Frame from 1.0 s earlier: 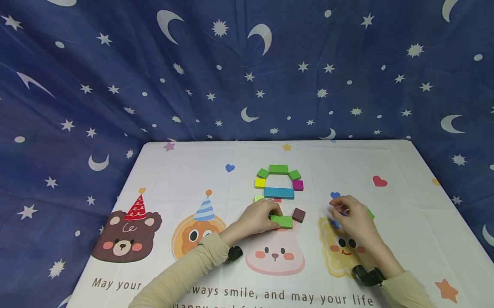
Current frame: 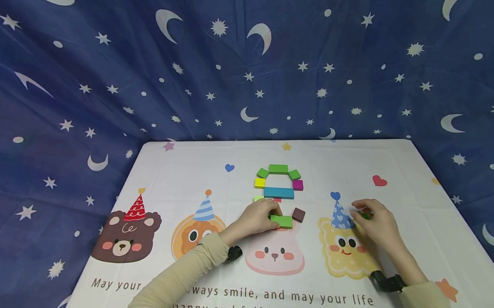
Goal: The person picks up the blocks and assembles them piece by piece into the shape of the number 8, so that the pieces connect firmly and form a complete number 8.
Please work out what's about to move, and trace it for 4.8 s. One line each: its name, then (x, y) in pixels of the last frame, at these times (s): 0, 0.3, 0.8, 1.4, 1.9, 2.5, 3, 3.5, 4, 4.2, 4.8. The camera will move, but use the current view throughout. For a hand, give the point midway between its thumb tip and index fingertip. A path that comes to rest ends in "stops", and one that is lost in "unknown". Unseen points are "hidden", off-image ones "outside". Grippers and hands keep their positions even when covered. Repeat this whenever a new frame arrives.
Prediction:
small green square block: (366, 215) (366, 215) (366, 215) (366, 214) (366, 214) (365, 213) (362, 212) (355, 211) (349, 210) (347, 210) (338, 208)
right hand: (353, 210) (359, 209) (363, 210) (365, 213) (366, 215) (366, 215) (363, 213) (357, 212) (351, 211) (348, 210) (339, 208)

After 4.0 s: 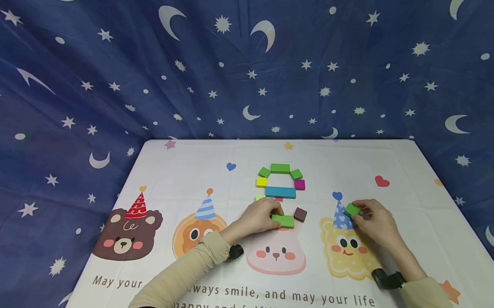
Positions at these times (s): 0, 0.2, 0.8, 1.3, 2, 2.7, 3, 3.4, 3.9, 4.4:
small green square block: (352, 210) (349, 210) (340, 209) (332, 206) (319, 202) (308, 200) (305, 201) stops
right hand: (353, 211) (350, 210) (341, 208) (333, 206) (320, 201) (309, 200) (305, 200) (302, 200) stops

